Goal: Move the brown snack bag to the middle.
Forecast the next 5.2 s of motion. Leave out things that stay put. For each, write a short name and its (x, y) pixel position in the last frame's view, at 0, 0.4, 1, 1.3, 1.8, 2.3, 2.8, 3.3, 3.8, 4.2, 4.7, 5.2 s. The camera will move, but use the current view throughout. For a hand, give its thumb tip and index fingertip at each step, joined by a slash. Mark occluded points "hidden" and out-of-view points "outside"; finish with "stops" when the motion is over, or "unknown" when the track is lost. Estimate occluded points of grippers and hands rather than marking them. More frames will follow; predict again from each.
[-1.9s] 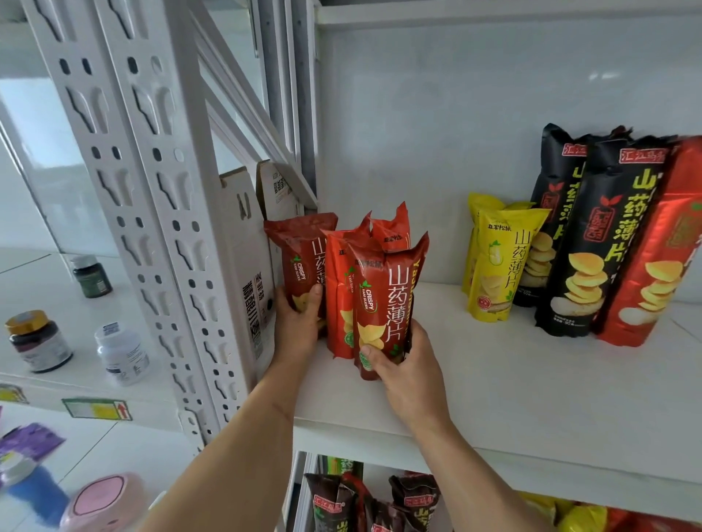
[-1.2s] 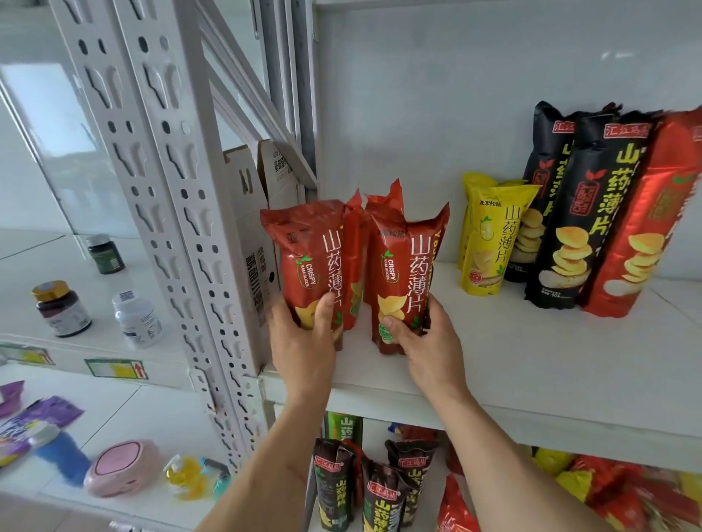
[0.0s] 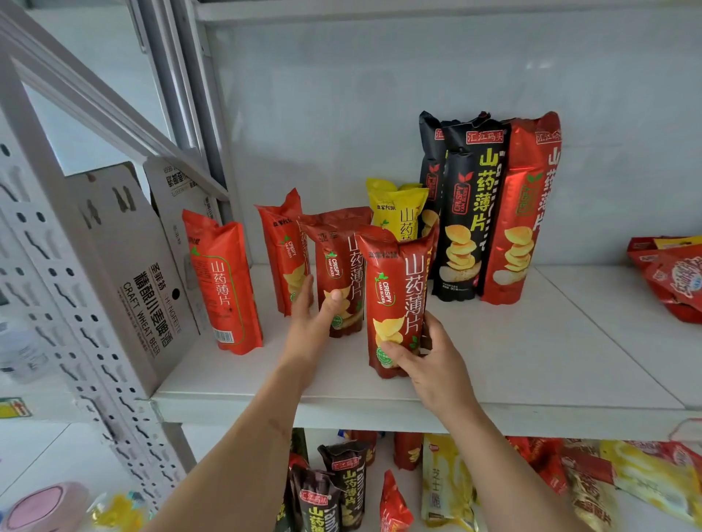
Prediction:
brown yam chip bag: (339, 271) (330, 259) (334, 209) (343, 204) (345, 199) (352, 191) (358, 190) (356, 190) (356, 188) (354, 194) (355, 187) (358, 187)
brown yam chip bag: (396, 302) (366, 296) (338, 266) (347, 259) (353, 250) (349, 241) (354, 237) stops
left hand: (342, 286)/(316, 271) (346, 300)/(324, 268) (355, 287)/(337, 258) (360, 279)/(341, 254) (358, 264)/(334, 251) (356, 256)/(348, 248) (347, 242)/(353, 244) (346, 230)/(355, 236) (342, 229)/(349, 236) (352, 232)/(356, 235) stops
right hand: (383, 340)/(409, 309) (354, 331)/(375, 301) (331, 299)/(353, 274) (341, 307)/(354, 282) (340, 290)/(355, 274) (341, 284)/(359, 265) (347, 279)/(364, 269) (353, 280)/(370, 268) (352, 278)/(370, 260) (355, 280)/(370, 264) (356, 275)/(373, 257) (357, 274)/(369, 274)

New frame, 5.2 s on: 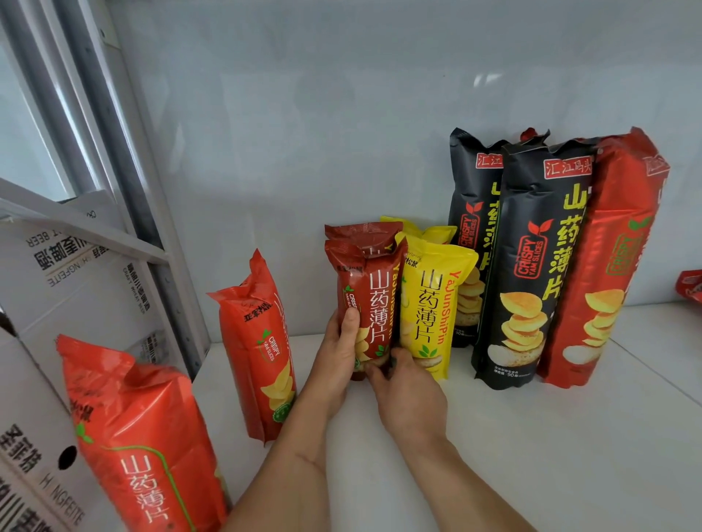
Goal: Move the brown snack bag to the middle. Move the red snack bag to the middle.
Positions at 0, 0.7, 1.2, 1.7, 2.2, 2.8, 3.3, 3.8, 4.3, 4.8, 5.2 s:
red yam chip bag: (143, 450) (143, 450) (143, 450) (165, 436) (177, 426) (221, 454) (269, 452) (289, 422) (293, 398) (304, 382) (295, 342)
red yam chip bag: (257, 349) (257, 349) (257, 349) (280, 364) (304, 382) (305, 357) (257, 332) (280, 302) (281, 290) (271, 285) (275, 259)
left hand: (357, 308)/(359, 302) (361, 410)/(345, 387) (206, 504)/(93, 492) (209, 493)/(134, 435) (204, 496)/(159, 440) outside/(223, 459) (269, 521)/(262, 430) (311, 446)/(273, 335) (308, 421)/(279, 338) (309, 413)/(262, 328) (301, 357)/(268, 304)
right hand: (370, 359)/(385, 354) (377, 394)/(374, 384) (253, 409)/(303, 335) (251, 444)/(299, 365) (261, 465)/(321, 371) (279, 434)/(314, 363) outside/(322, 399) (286, 509)/(331, 464) (268, 510)/(316, 404) (285, 472)/(336, 392) (282, 416)/(333, 372)

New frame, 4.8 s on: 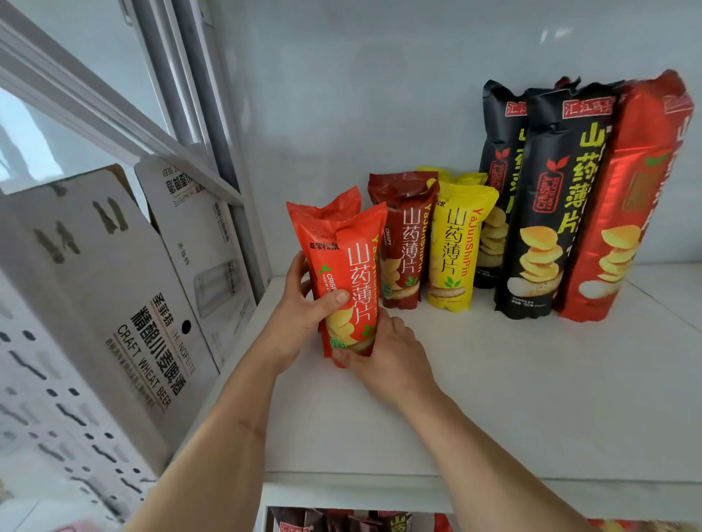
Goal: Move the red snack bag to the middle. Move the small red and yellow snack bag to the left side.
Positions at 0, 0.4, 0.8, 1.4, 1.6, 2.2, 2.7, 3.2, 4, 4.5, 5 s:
red yam chip bag: (348, 285) (342, 262) (345, 247) stops
red yam chip bag: (325, 212) (327, 197) (334, 185) (343, 182) stops
small red snack packet: hidden hidden hidden hidden hidden outside outside outside outside (686, 283) (696, 235)
left hand: (352, 295)/(316, 250) (347, 265)/(320, 237) (344, 244)/(328, 227) (334, 251)/(307, 248) (341, 295)/(329, 286) (661, 364)/(623, 361) outside outside outside (692, 255)/(693, 260) outside
right hand: (332, 350)/(372, 305) (329, 319)/(371, 293) (333, 295)/(373, 275) (354, 304)/(369, 298) (403, 328)/(406, 326) outside outside outside outside outside outside

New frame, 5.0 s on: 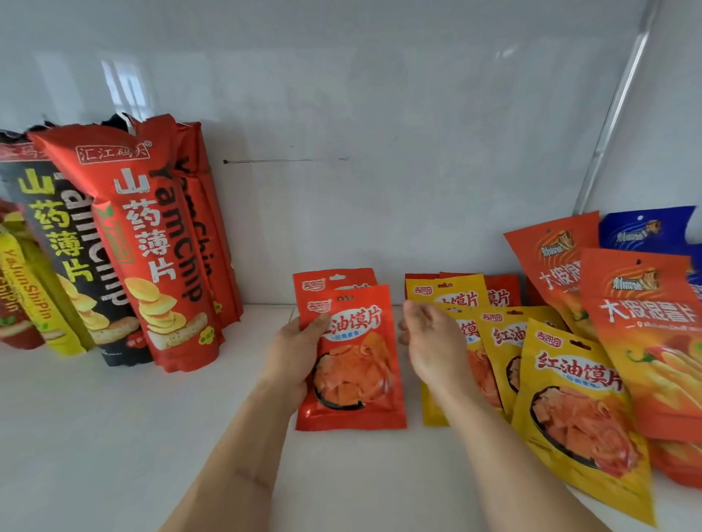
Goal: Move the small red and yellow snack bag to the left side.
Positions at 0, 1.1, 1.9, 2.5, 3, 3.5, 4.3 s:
small red snack packet: (351, 360) (352, 344) (276, 312) (264, 319) stops
small red snack packet: (332, 282) (343, 260) (275, 252) (278, 264) stops
small yellow snack packet: (581, 417) (581, 417) (581, 417) (581, 417) (563, 395) (534, 374) (506, 386)
small yellow snack packet: (511, 346) (511, 346) (511, 346) (511, 346) (511, 346) (506, 317) (480, 300)
small yellow snack packet: (466, 362) (466, 362) (466, 362) (466, 362) (459, 367) (445, 365) (385, 323)
left hand: (331, 316)/(337, 318) (327, 291)/(335, 297) (249, 322)/(246, 337) (303, 333)/(295, 341) (451, 330)/(422, 316) (424, 330)/(435, 331) (344, 301)/(355, 302)
right hand: (409, 297)/(401, 309) (357, 329)/(362, 320) (281, 299)/(291, 303) (346, 310)/(359, 303) (536, 389)/(549, 374) (501, 350)/(508, 347) (540, 343)/(551, 329)

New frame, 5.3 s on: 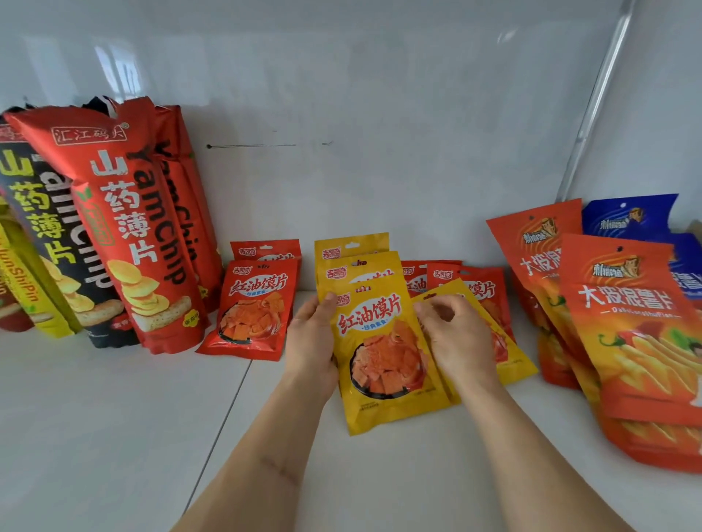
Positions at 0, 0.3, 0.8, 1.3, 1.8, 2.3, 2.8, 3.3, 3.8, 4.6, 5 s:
small red snack packet: (485, 294) (485, 294) (485, 294) (485, 294) (485, 294) (485, 294) (485, 294) (485, 294) (485, 294) (454, 318) (451, 316)
small red snack packet: (430, 276) (430, 276) (430, 276) (430, 276) (430, 276) (430, 276) (430, 276) (430, 276) (430, 276) (429, 265) (434, 257)
small yellow snack packet: (383, 353) (367, 348) (360, 343) (351, 287) (350, 276) (355, 267) (342, 268) (340, 272) (369, 285) (337, 284) (337, 284)
small yellow snack packet: (360, 267) (339, 268) (327, 267) (343, 264) (344, 254) (350, 245) (344, 252) (344, 261) (367, 271) (341, 270) (341, 270)
small yellow snack packet: (351, 246) (330, 249) (317, 249) (337, 243) (336, 234) (344, 223) (340, 235) (338, 246) (340, 253) stops
small yellow snack packet: (483, 335) (449, 340) (466, 317) (383, 364) (384, 362) (378, 350) (340, 334) (332, 333) (341, 347) (327, 344) (327, 344)
left hand: (339, 296)/(344, 291) (317, 291)/(314, 284) (309, 290)/(303, 285) (328, 287)/(327, 285) (342, 293)/(343, 290) (345, 280)/(345, 278) (322, 271)/(325, 280) (315, 275)/(301, 269) (352, 279)/(343, 270) (421, 267)/(425, 278) (434, 277)/(433, 282)
right hand: (417, 301)/(426, 301) (449, 327)/(490, 312) (485, 296)/(485, 297) (391, 337)/(403, 334) (397, 324)/(409, 313) (389, 326)/(389, 326) (362, 313)/(367, 323) (351, 313)/(365, 330) (424, 292)/(433, 301) (466, 321)/(495, 309) (464, 319)/(484, 303)

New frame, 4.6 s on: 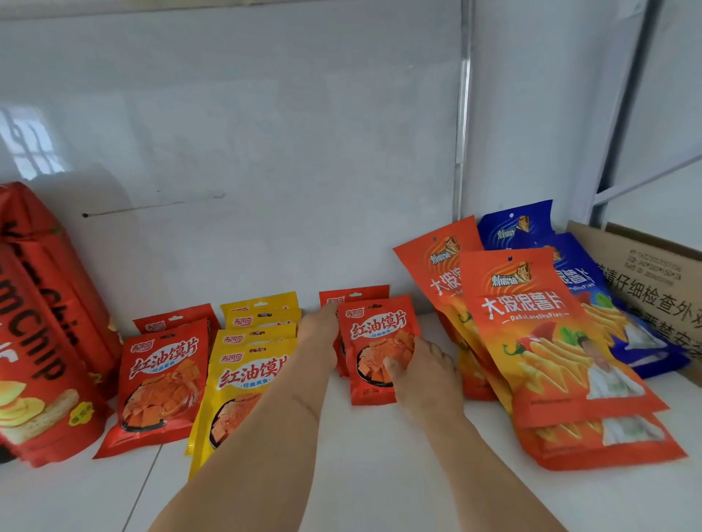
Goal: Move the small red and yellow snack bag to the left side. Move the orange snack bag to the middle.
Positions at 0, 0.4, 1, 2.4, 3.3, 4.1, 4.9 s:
small red snack packet: (381, 349) (377, 347) (374, 359) (123, 439) (121, 450) stops
small red snack packet: (349, 299) (353, 290) (348, 282) (160, 349) (158, 363) stops
orange potato chip bag: (543, 335) (543, 335) (543, 335) (543, 335) (543, 335) (495, 353) (409, 330)
orange potato chip bag: (439, 272) (439, 272) (439, 272) (439, 272) (439, 272) (439, 272) (463, 280)
left hand: (339, 304)/(346, 314) (353, 312)/(355, 316) (335, 308)/(335, 312) outside (342, 400)/(339, 402) (479, 322)/(476, 332) (374, 313)/(373, 311)
right hand: (388, 351)/(416, 333) (386, 350)/(405, 328) (393, 337)/(397, 346) (149, 424)/(172, 429) (420, 384)/(422, 370) (542, 346)/(558, 330) (486, 292)/(499, 282)

